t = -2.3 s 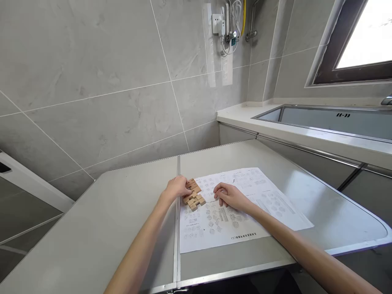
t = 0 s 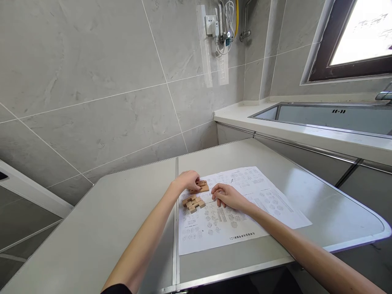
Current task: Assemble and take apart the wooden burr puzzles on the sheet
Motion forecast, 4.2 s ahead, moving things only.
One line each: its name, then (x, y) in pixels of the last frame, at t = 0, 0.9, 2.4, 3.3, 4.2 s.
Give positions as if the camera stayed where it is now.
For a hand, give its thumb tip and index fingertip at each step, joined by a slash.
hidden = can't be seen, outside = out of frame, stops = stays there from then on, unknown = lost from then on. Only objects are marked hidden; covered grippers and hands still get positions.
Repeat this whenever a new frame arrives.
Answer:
dark wooden slat puzzle: (201, 186) (207, 185) (226, 181) (229, 178) (224, 183)
left hand: (198, 190)/(198, 187) (207, 187)/(201, 189) (218, 163)/(216, 162) (220, 175)/(227, 174) (214, 179)/(224, 182)
right hand: (215, 196)/(213, 195) (214, 194)/(214, 193) (220, 179)/(217, 179) (222, 176)/(220, 176) (218, 180)/(219, 183)

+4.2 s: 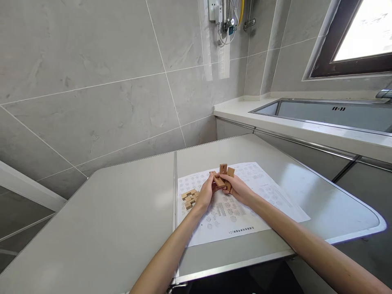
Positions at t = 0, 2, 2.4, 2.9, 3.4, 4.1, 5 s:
left hand: (213, 173)/(223, 177) (224, 182)/(218, 181) (225, 183)/(220, 181) unknown
right hand: (218, 174)/(219, 177) (221, 167)/(219, 177) (220, 168)/(217, 175) (222, 167)/(219, 174) (228, 163)/(224, 170) (229, 164)/(222, 170) (232, 163)/(221, 164)

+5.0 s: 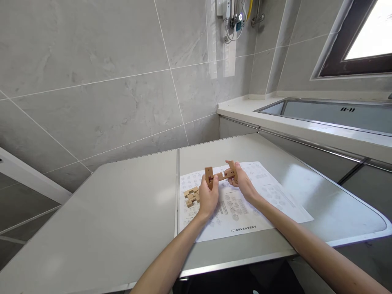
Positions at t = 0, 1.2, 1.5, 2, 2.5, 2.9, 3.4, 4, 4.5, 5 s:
dark wooden slat puzzle: (220, 176) (216, 175) (212, 176) (212, 173) stops
right hand: (235, 161)/(224, 162) (228, 167)/(219, 163) (223, 171)/(213, 166) (218, 178)/(213, 168) (220, 176)/(217, 173) (223, 174)/(217, 171) (222, 174)/(216, 172) (221, 175)/(216, 171) (221, 174)/(217, 172) (225, 170)/(225, 164)

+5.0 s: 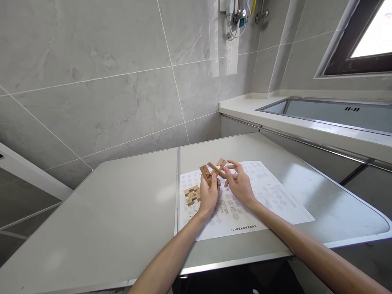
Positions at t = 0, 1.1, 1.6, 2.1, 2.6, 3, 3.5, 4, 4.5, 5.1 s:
dark wooden slat puzzle: (213, 171) (239, 192) (236, 192) (229, 189) (222, 182) (222, 182) (219, 181) (217, 180) (216, 179) (217, 183)
left hand: (217, 172)/(216, 178) (234, 188)/(230, 195) (233, 186)/(234, 191) (226, 178)/(229, 187) (216, 172)/(216, 175) (215, 172)/(216, 176) (213, 172)/(215, 175) (211, 171)/(213, 173) (211, 171)/(213, 174) (214, 173)/(214, 176)
right hand: (226, 168)/(226, 162) (225, 171)/(225, 179) (231, 163)/(232, 170) (233, 162)/(234, 173) (231, 165)/(236, 168) (229, 166)/(231, 168) (226, 168)/(229, 174) (225, 169)/(222, 172) (223, 170)/(221, 174) (221, 176)/(219, 177)

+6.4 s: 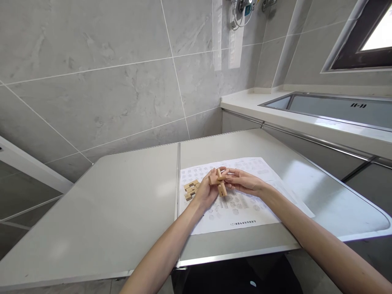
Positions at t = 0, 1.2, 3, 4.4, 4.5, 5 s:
dark wooden slat puzzle: (220, 180) (219, 186) (252, 158) stops
left hand: (217, 168)/(222, 169) (221, 172)/(229, 174) (231, 179)/(230, 179) (185, 201)/(192, 171) (184, 201)/(193, 173) (187, 187)/(188, 169)
right hand: (224, 178)/(223, 177) (224, 192)/(224, 196) (237, 157)/(243, 161) (203, 202)/(200, 190) (200, 209)/(197, 187) (198, 211)/(198, 186)

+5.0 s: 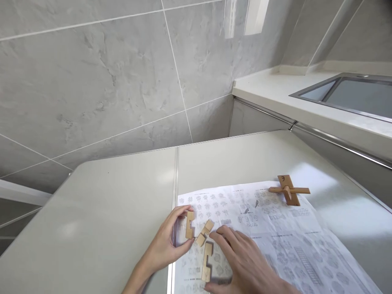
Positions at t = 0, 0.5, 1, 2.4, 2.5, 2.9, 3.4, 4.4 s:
light notched wooden piece: (190, 225) (194, 230) (200, 233) (216, 240) (217, 242) (219, 248) (217, 253) (196, 224)
light notched wooden piece: (207, 261) (213, 253) (221, 233) (217, 240) (216, 241) (216, 238) (213, 241) (192, 217)
left hand: (191, 237)/(192, 208) (197, 247)/(190, 212) (204, 250)/(195, 215) (221, 261)/(208, 220) (222, 264)/(210, 222) (224, 267)/(213, 226) (210, 243)/(212, 231) (199, 228)/(185, 208)
right hand: (209, 285)/(207, 239) (216, 278)/(213, 240) (227, 239)/(216, 214) (225, 238)/(223, 236) (226, 237)/(224, 236) (226, 235)/(224, 235) (224, 239)/(225, 239) (222, 251)/(209, 230)

